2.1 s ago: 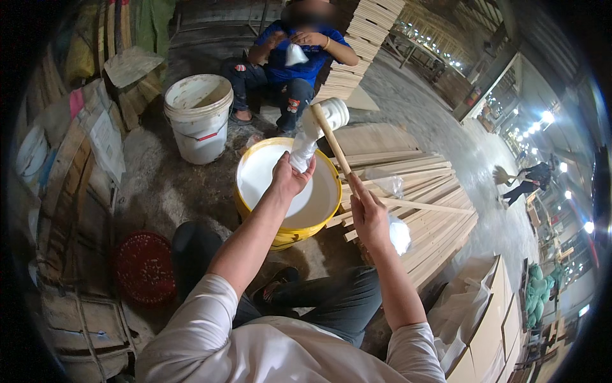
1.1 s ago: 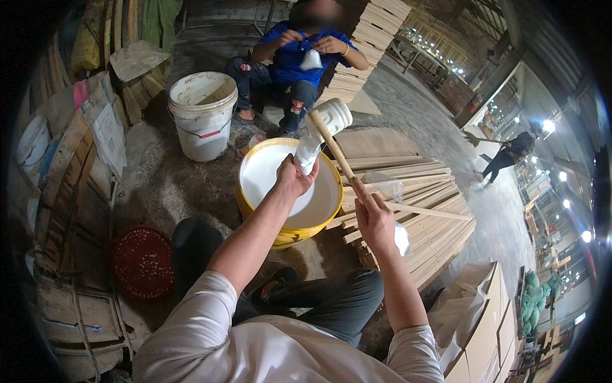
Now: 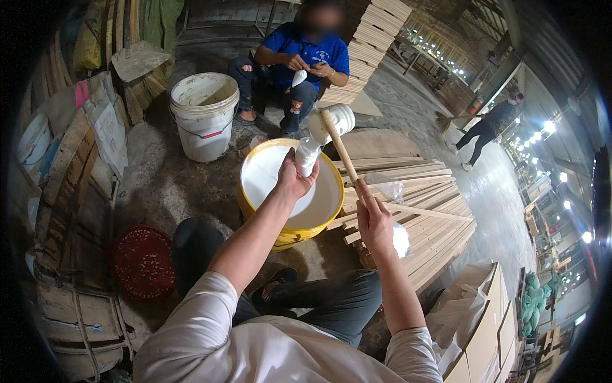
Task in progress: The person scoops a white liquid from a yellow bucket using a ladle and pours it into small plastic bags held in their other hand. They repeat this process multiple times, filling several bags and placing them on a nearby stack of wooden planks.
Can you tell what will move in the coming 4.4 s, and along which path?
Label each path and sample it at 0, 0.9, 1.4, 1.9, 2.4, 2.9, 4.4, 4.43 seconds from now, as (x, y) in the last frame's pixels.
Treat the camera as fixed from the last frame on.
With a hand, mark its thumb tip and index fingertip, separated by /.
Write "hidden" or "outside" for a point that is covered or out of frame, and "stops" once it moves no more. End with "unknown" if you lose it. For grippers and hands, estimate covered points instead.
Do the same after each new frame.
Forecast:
wooden-handled ladle with white cup: (339, 146) (351, 148) (354, 162) (343, 204) (346, 216) (352, 208) stops
small plastic bag of white liquid: (306, 157) (306, 159) (303, 162) (263, 148) (279, 140) (306, 148) (322, 146) (321, 146)
left hand: (294, 150)/(306, 147) (297, 155)/(308, 152) (295, 156)/(306, 154) (261, 145)/(272, 142) (282, 136)/(292, 139) (307, 144)/(317, 149) (308, 148)/(322, 146) (308, 147)/(321, 145)
right hand: (362, 204)/(363, 182) (364, 204)/(369, 182) (362, 205)/(365, 189) (346, 234)/(341, 234) (348, 258)/(347, 252) (337, 165)/(330, 165) (334, 152)/(329, 156) (333, 151)/(329, 154)

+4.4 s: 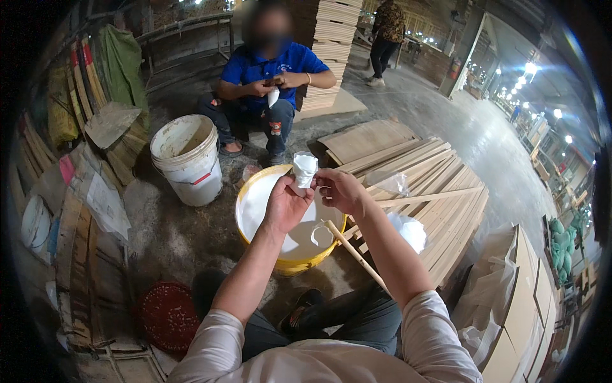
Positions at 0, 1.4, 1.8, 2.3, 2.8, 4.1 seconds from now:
small plastic bag of white liquid: (305, 170) (292, 185) (294, 183) (296, 184) (297, 187) (303, 192)
left hand: (291, 176)/(305, 169) (282, 180)/(298, 177) (282, 182)/(301, 179) (284, 184)/(300, 178) (285, 183)/(301, 178) (292, 184)/(310, 182)
right hand: (319, 172)/(316, 177) (316, 170)/(313, 175) (310, 184)/(307, 183) (309, 184)/(309, 188) (325, 169)/(329, 175) (317, 189)/(316, 194)

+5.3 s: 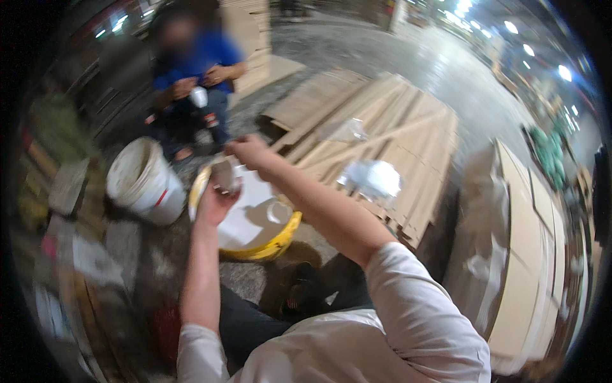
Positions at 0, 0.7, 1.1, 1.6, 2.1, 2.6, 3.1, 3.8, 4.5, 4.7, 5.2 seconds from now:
small plastic bag of white liquid: (225, 175) (210, 133) (187, 125) (173, 137) (175, 136) (182, 130) (179, 135) (190, 132) (177, 126) (182, 108) (182, 108)
empty clear plastic bag: hidden hidden hidden hidden hidden hidden hidden hidden hidden (369, 187) (319, 186)
pack of clear plastic bags: (372, 179) (372, 179) (372, 179) (370, 178) (377, 179) (386, 179) (394, 177) (391, 177) (384, 179) stops
left hand: (208, 174)/(223, 170) (181, 136)/(190, 133) (164, 128)/(173, 126) (153, 137)/(161, 133) (154, 134)/(161, 130) (158, 129)/(166, 125) (159, 132)/(165, 127) (166, 131)/(174, 125) (159, 129)/(170, 123) (187, 124)/(194, 123) (296, 171)/(313, 167)
right hand: (222, 152)/(225, 157) (360, 202)/(358, 182) (362, 192)/(362, 188) (369, 172)/(370, 171) (386, 174)/(386, 174) (388, 157)/(391, 164) (389, 175)/(386, 176) (382, 187)/(377, 191) (377, 192)/(378, 189) (379, 184)/(378, 184) (325, 172)/(323, 173)

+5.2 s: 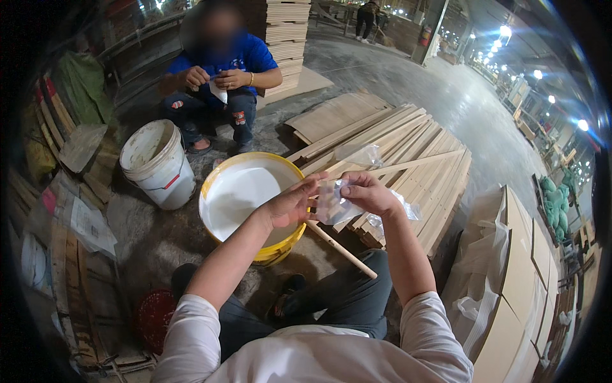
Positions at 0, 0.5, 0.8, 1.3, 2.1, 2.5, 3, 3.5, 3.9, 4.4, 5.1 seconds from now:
empty clear plastic bag: (334, 201) (325, 188) (338, 189) (356, 203) (356, 229) (357, 245) (344, 231) (359, 221) (364, 212) (361, 211) (366, 213)
left hand: (315, 182)/(331, 182) (300, 185)/(300, 183) (311, 188)/(306, 193) (349, 196)/(346, 202) (253, 252)/(247, 250) (348, 245)/(346, 206) (335, 225)/(327, 228) (364, 231)/(347, 219) (368, 214)/(356, 214) (356, 204)/(346, 203) (359, 199)/(359, 204)
right hand: (342, 189)/(340, 190) (356, 190)/(351, 195) (369, 185)/(373, 194) (371, 192)/(373, 188) (365, 199)/(368, 198) (365, 235)/(360, 232) (372, 239)/(368, 244) (358, 233)/(370, 235) (356, 223)/(369, 223) (363, 218)/(381, 221) (379, 201)/(375, 213)

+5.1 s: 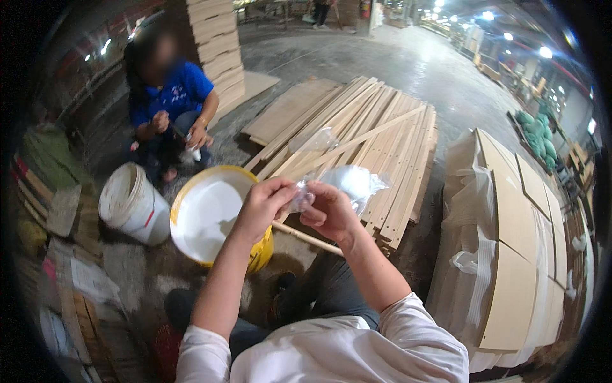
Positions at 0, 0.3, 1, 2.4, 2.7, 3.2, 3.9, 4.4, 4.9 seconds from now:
empty clear plastic bag: (301, 198) (294, 193) (279, 227) (273, 303) (293, 286) (283, 296) (286, 303) (283, 307) (309, 286)
left hand: (290, 187)/(292, 191) (288, 199)/(282, 195) (266, 209)/(268, 208) outside outside outside outside outside outside
right hand: (312, 182)/(310, 196) (305, 189)/(306, 196) (279, 211)/(283, 205) (257, 271)/(266, 272) (271, 254)/(273, 257) (256, 272)/(260, 273) (260, 279)/(263, 278) (263, 281)/(264, 281) (293, 270)/(289, 266)

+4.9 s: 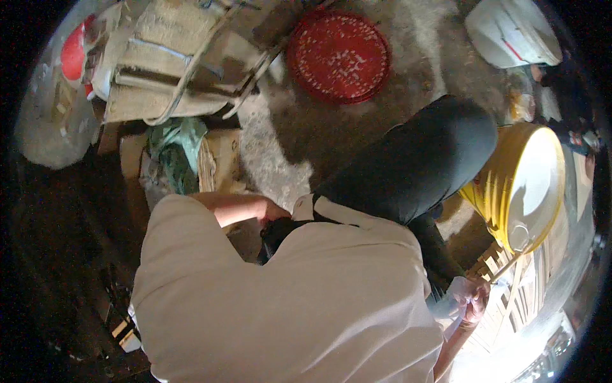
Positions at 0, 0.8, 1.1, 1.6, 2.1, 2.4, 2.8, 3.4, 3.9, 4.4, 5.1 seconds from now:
wooden-handled ladle with white cup: (512, 260) (512, 260) (512, 260) (512, 260) (512, 260) (512, 260) (512, 260) (512, 260) (512, 260) (512, 260) (499, 254)
empty clear plastic bag: (453, 302) (451, 295) (447, 295) (447, 296) (450, 287) (484, 279) (477, 309) (528, 257) (548, 232) (541, 227) (547, 141)
left hand: (282, 232)/(286, 234) (283, 241)/(282, 240) (282, 243)/(285, 244) (283, 239)/(286, 240) (277, 198)/(276, 198) (314, 125)/(312, 118) (497, 293)/(501, 286) (553, 231)/(547, 225) (549, 222)/(561, 207) (556, 190)/(548, 203) (550, 122)/(552, 144)
right hand: (476, 298)/(476, 283) (479, 285)/(475, 281) (478, 283)/(475, 287) (478, 288)/(476, 275) (475, 286)/(475, 279) (508, 280)/(505, 274) (496, 306)/(491, 299) (509, 297)/(536, 248) (542, 266)/(550, 220) (514, 251)/(545, 228) (477, 287)/(485, 274)

